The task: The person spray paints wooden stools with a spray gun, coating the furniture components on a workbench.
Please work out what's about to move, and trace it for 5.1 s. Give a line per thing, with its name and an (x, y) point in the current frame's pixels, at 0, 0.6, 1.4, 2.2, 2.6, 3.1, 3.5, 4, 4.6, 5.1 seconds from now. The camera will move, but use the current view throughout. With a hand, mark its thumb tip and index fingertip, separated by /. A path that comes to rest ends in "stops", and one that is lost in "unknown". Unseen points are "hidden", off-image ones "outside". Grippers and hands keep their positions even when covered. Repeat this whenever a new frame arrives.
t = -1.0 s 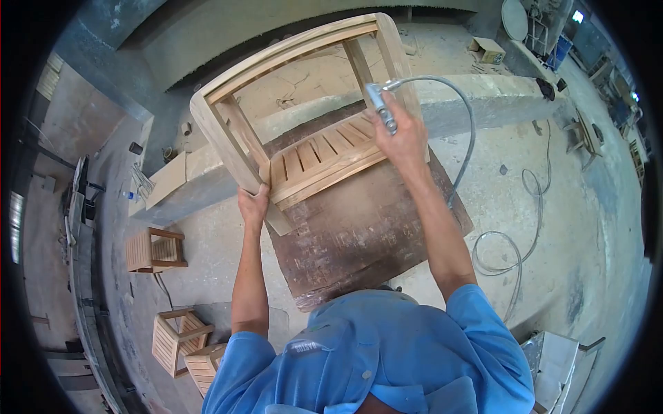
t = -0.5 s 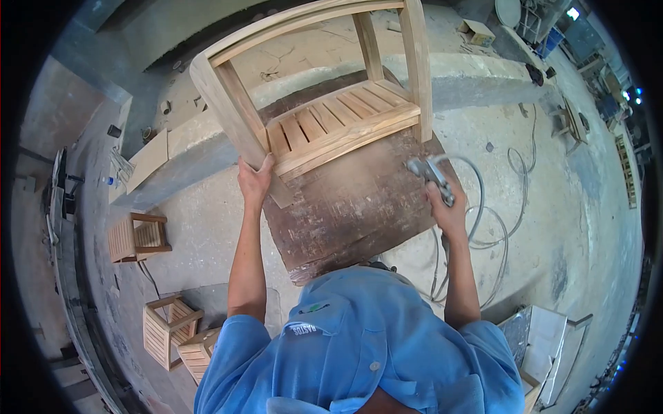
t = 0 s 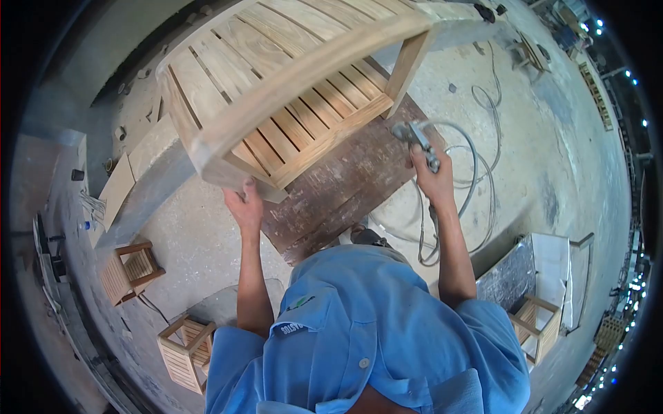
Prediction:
slatted wooden stool: (290, 93) (326, 115) (332, 113) (351, 119) (371, 124) (377, 130) (384, 132) (391, 143) stops
metal spray gun with hose: (420, 143) (428, 155) (423, 176) (446, 168) (410, 169) (397, 197) (389, 218) (398, 243) (493, 291) (496, 308)
square brown turntable board: (337, 166) (337, 166) (337, 166) (350, 177) (362, 186) (372, 189) (383, 196) (406, 212) (389, 194) (344, 172)
left hand: (247, 177)/(234, 168) (257, 182)/(248, 171) (257, 181)/(250, 172) (255, 177)/(254, 170) (264, 173)/(250, 163) (272, 170)/(250, 160) (271, 167)/(250, 157) (342, 252)/(335, 242) (357, 243)/(353, 242) (343, 257)/(325, 252)
right hand: (413, 146)/(408, 146) (418, 162)/(422, 149) (412, 186)/(416, 170) (435, 174)/(443, 159) (405, 180)/(405, 158) (389, 210)/(393, 186) (383, 233)/(383, 205) (393, 258)/(393, 229) (487, 300)/(496, 279) (493, 323)/(497, 297)

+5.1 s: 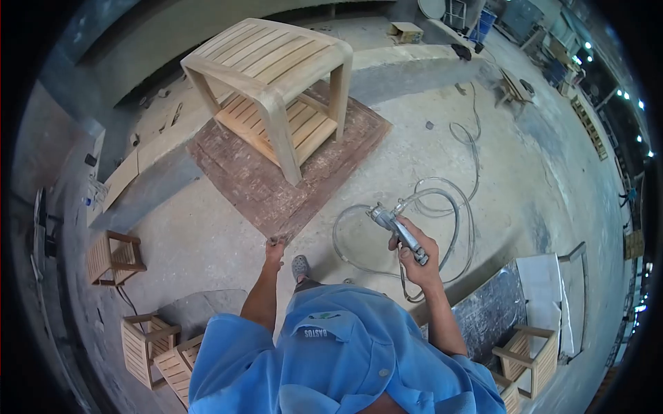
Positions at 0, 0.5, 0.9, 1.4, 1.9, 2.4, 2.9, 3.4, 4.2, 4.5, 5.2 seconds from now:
slatted wooden stool: (275, 95) (275, 95) (275, 95) (275, 95) (275, 95) (275, 95) (256, 107) (277, 84) (259, 31) (244, 34) (240, 34)
metal spray gun with hose: (398, 230) (411, 201) (463, 195) (410, 221) (318, 198) (270, 218) (306, 199) (358, 225) (325, 97) (335, 78) (300, 63)
left hand: (284, 238)/(272, 236) (269, 249)/(257, 249) (282, 296)/(278, 297) (265, 293)/(257, 295) (252, 259)/(248, 259) (222, 278)/(223, 282) (217, 127)/(214, 117) (229, 44)/(225, 54) outside/(201, 13) (207, 13)/(195, 19) (204, 12)/(193, 18)
right hand: (396, 249)/(398, 219) (415, 216)/(410, 186) (469, 210)/(462, 182) (408, 225)/(407, 212) (319, 225)/(324, 186) (266, 229)/(268, 207) (293, 212)/(310, 188) (348, 231)/(362, 216) (323, 108)/(325, 89) (331, 83)/(336, 72) (294, 66)/(298, 60)

